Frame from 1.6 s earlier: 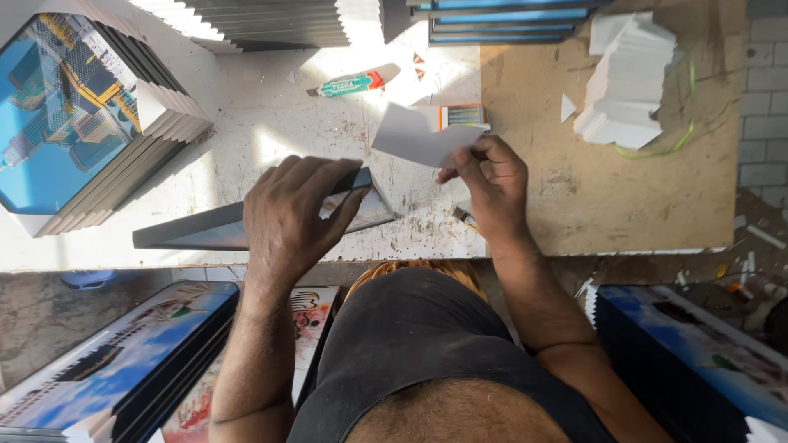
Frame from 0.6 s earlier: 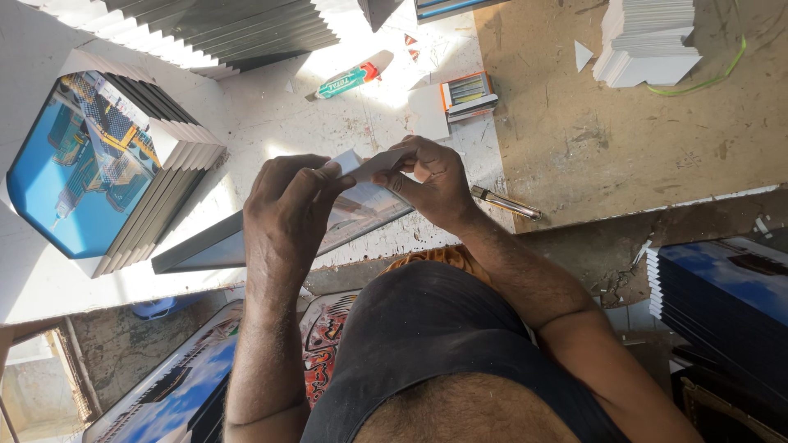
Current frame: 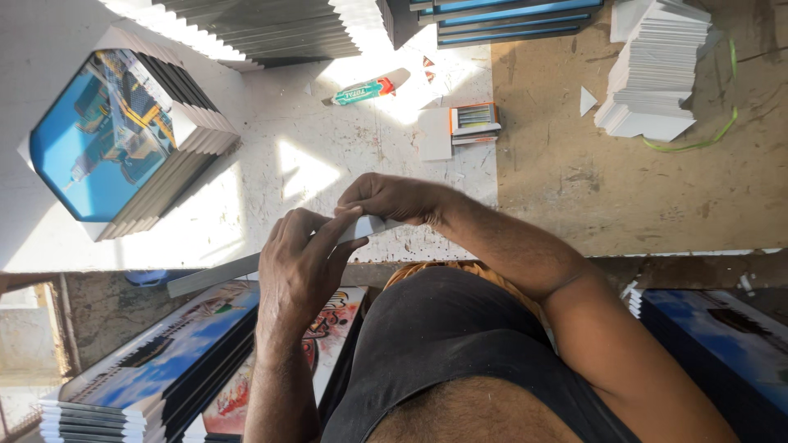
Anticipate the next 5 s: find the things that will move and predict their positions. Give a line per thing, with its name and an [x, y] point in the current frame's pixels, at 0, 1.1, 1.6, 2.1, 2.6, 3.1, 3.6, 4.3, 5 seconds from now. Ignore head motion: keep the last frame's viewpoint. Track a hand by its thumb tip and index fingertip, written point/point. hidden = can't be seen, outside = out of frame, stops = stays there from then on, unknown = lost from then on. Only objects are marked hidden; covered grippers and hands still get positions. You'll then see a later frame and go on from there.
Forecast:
black-framed mosque picture: [252, 265] [305, 230] [317, 247] [325, 245] [325, 233] [294, 269] [275, 337] [220, 329] [221, 332]
metal stapler: hidden [464, 230] [436, 231] [436, 234] [453, 237] [439, 276] stops
white paper corner protector: [363, 228] [406, 221] [416, 230] [422, 230] [419, 222] [390, 233] [359, 293] hidden hidden
white paper corner protector: hidden hidden hidden hidden hidden hidden hidden [304, 280] [294, 297]
left hand: [358, 244]/[350, 212] [417, 236]/[409, 230] [424, 238]/[417, 237] [431, 237]/[423, 236] [370, 296]/[371, 279] [333, 355]/[315, 342] [296, 350]/[272, 343] [312, 308]/[239, 285] [303, 314]/[261, 306]
right hand: [342, 212]/[352, 230] [463, 238]/[476, 225] [442, 236]/[458, 222] [445, 236]/[462, 226] [466, 249]/[488, 224] [421, 176]/[429, 159] [416, 140]/[421, 136] [355, 273]/[348, 252] [328, 303]/[316, 271]

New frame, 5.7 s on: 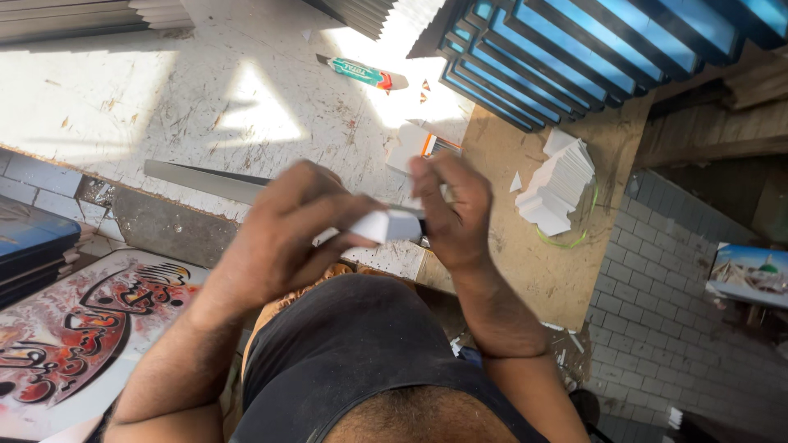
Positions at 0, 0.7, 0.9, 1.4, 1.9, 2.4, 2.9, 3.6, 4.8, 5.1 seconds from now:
black-framed mosque picture: [265, 193] [238, 184] [241, 181] [244, 184] [249, 187] [242, 183] [254, 180] [246, 242] [184, 198] [165, 204]
metal stapler: [426, 253] [419, 242] [406, 240] [383, 224] [382, 225] [386, 234] [387, 253] stops
white paper corner protector: [387, 225] [358, 209] [359, 207] [363, 216] [368, 216] [359, 209] [375, 203] [396, 217] hidden hidden
white paper corner protector: hidden hidden hidden hidden hidden hidden hidden hidden [313, 182] [322, 216]
left hand: [367, 242]/[374, 208] [360, 224]/[352, 220] [362, 225]/[356, 218] [368, 230]/[355, 221] [372, 229]/[360, 221] [298, 252]/[275, 237] [204, 277]/[198, 267] [266, 248]/[247, 218] [316, 212]/[290, 190] [319, 238]/[297, 196]
right hand: [416, 169]/[415, 192] [412, 255]/[424, 249] [397, 252]/[411, 251] [376, 237]/[395, 239] [379, 236]/[396, 236] [384, 248]/[403, 244] [405, 178]/[420, 158] [422, 153]/[423, 151] [350, 208]/[365, 180] [343, 209]/[342, 204]

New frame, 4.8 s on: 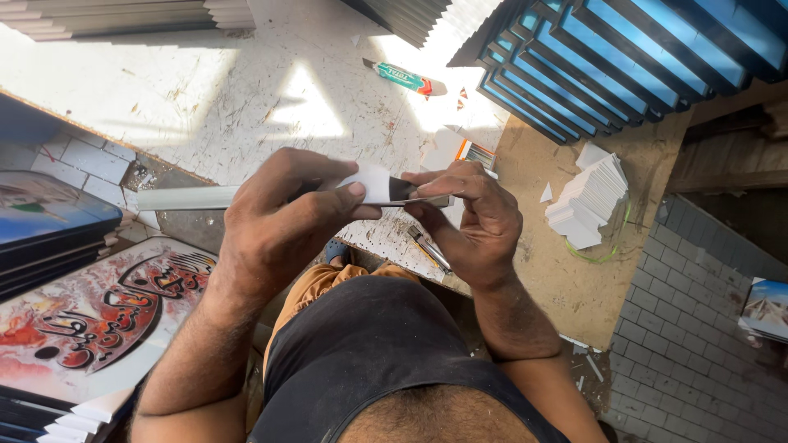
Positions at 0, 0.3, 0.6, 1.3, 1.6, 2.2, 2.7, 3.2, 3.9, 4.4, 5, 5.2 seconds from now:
black-framed mosque picture: [265, 197] [250, 202] [279, 193] [304, 167] [292, 161] [295, 162] [295, 161] [298, 161] [328, 237] [325, 197] [305, 196] [298, 192]
metal stapler: [428, 249] [428, 249] [425, 246] [422, 243] [419, 244] [405, 239] [406, 241] [442, 260] stops
white paper corner protector: hidden hidden hidden [252, 93] [208, 99] [211, 100] [214, 97] [218, 96] [209, 201] [198, 199] [194, 198] [193, 190]
white paper corner protector: hidden hidden hidden [368, 92] [329, 72] [332, 74] [336, 70] [339, 71] [350, 188] hidden hidden hidden
white paper corner protector: [376, 187] [380, 219] [397, 240] [394, 217] [380, 217] [384, 225] [385, 223] [386, 222] [464, 233] hidden hidden hidden
white paper corner protector: hidden hidden hidden hidden hidden hidden hidden hidden hidden [492, 185] [428, 202] [413, 179]
left hand: [376, 215]/[357, 194] [377, 240]/[363, 200] [382, 264]/[388, 214] [387, 232]/[385, 216] [379, 231]/[376, 223] [388, 236]/[380, 229] [386, 236]/[381, 226] [272, 256]/[277, 255] [259, 280]/[274, 263] [415, 217]/[404, 173] [426, 221]/[396, 199] [419, 217]/[404, 197]
right hand: [405, 213]/[423, 187] [399, 214]/[397, 209] [391, 200]/[384, 226] [411, 251]/[431, 243] [410, 251]/[429, 252] [394, 247]/[414, 249] [393, 244]/[413, 247] [422, 219]/[442, 224] [469, 160]/[464, 162] [529, 211]/[531, 191] [468, 211]/[483, 194] [466, 210]/[484, 193]

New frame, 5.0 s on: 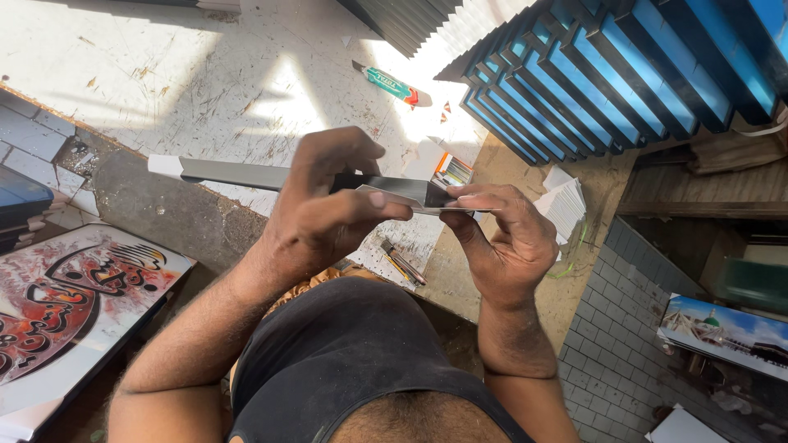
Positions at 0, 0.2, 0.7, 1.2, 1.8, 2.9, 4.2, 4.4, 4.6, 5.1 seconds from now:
black-framed mosque picture: [289, 180] [281, 175] [287, 180] [293, 173] [381, 169] [407, 204] [371, 180] [338, 161] [330, 164] [318, 166]
white paper corner protector: [164, 166] [163, 157] [168, 153] [201, 140] [227, 151] hidden [227, 133] [227, 137] [223, 140] [223, 143]
white paper corner protector: hidden hidden hidden hidden [490, 186] [496, 241] [494, 209] hidden hidden hidden
white paper corner protector: [412, 202] [400, 177] [414, 213] [413, 220] [504, 209] [613, 262] hidden hidden hidden hidden
white paper corner protector: hidden hidden hidden hidden hidden hidden [488, 157] [507, 206] [458, 199] [420, 182]
left hand: [410, 220]/[388, 194] [403, 216]/[395, 193] [403, 232]/[398, 196] [402, 239]/[407, 191] [361, 175]/[358, 131] [364, 218]/[379, 177] [382, 188]/[390, 155] [443, 224]/[445, 154] [453, 225]/[454, 145] [435, 212]/[425, 194]
right hand: [447, 215]/[465, 200] [445, 214]/[466, 199] [420, 234]/[442, 198] [426, 184]/[414, 210] [536, 196]/[505, 203] [622, 286]/[615, 276] [526, 173]/[517, 168] [525, 214]/[547, 202] [483, 213]/[511, 201] [463, 219]/[484, 207]

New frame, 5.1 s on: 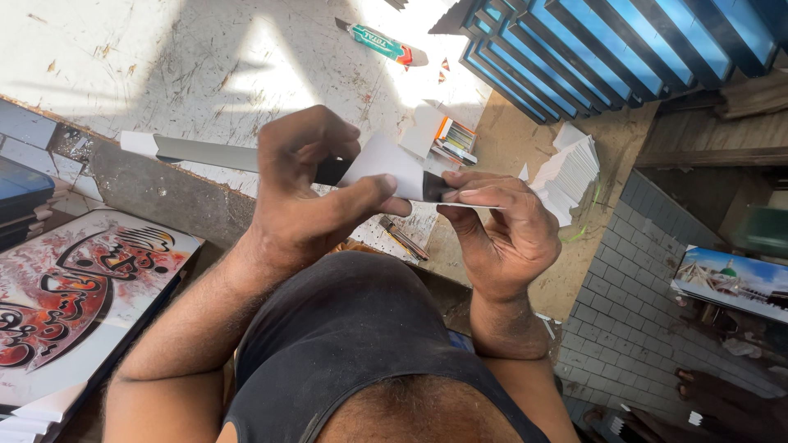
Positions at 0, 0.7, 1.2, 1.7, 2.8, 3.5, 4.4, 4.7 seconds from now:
black-framed mosque picture: [265, 160] [296, 160] [247, 123] [254, 134] [253, 139] [255, 135] [244, 123] [248, 132]
metal stapler: [404, 239] [404, 239] [392, 225] [390, 234] [383, 216] [383, 213] [414, 213] [429, 225]
white paper corner protector: [138, 144] [181, 116] [74, 131] [177, 215] [185, 226] [184, 222] [162, 205] [155, 209]
white paper corner protector: hidden hidden [245, 94] [140, 64] [142, 74] [141, 68] [123, 59] [135, 67]
white paper corner protector: hidden hidden [424, 112] [349, 64] [352, 72] [352, 65] [329, 54] [337, 67]
white paper corner protector: [392, 170] [419, 223] [387, 154] [367, 185] [372, 197] [375, 190] [348, 176] [351, 184]
left hand: [410, 204]/[393, 186] [411, 248]/[425, 191] [378, 184]/[374, 147] [368, 203]/[361, 197] [370, 212]/[362, 203] [371, 211]/[363, 200] [303, 198]/[294, 190] [297, 197]/[293, 195]
right hand: [445, 208]/[469, 194] [418, 186]/[404, 209] [395, 212]/[408, 201] [387, 239]/[403, 238] [379, 220]/[395, 226] [378, 215]/[396, 222] [412, 224]/[428, 226] [425, 231]/[447, 217]

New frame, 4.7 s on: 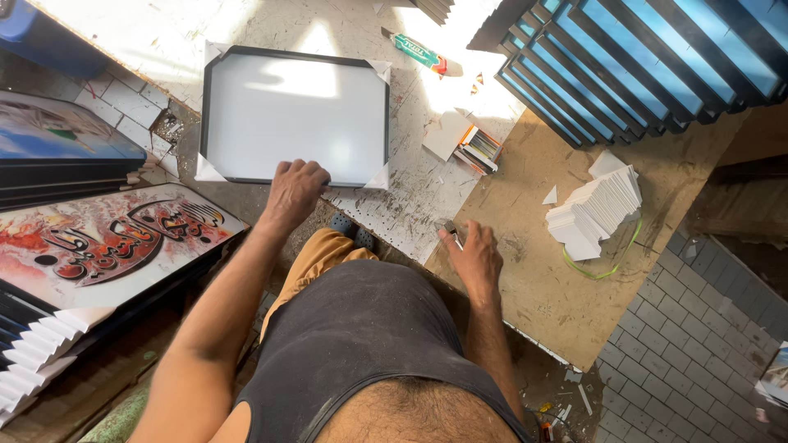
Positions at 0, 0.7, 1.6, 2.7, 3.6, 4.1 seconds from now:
black-framed mosque picture: [295, 118] [292, 148] outside outside outside outside
metal stapler: [454, 236] [485, 253] stops
white paper corner protector: [208, 170] [109, 91] outside outside outside outside
white paper corner protector: [215, 52] hidden hidden outside outside outside
white paper corner protector: [382, 70] hidden outside outside outside outside
white paper corner protector: [379, 178] [378, 182] outside outside outside outside
left hand: [328, 182]/[325, 180] [307, 167]/[290, 138] outside outside outside [145, 1]/outside
right hand: [443, 234]/[468, 226] [401, 203]/[414, 198] outside outside outside [296, 27]/outside

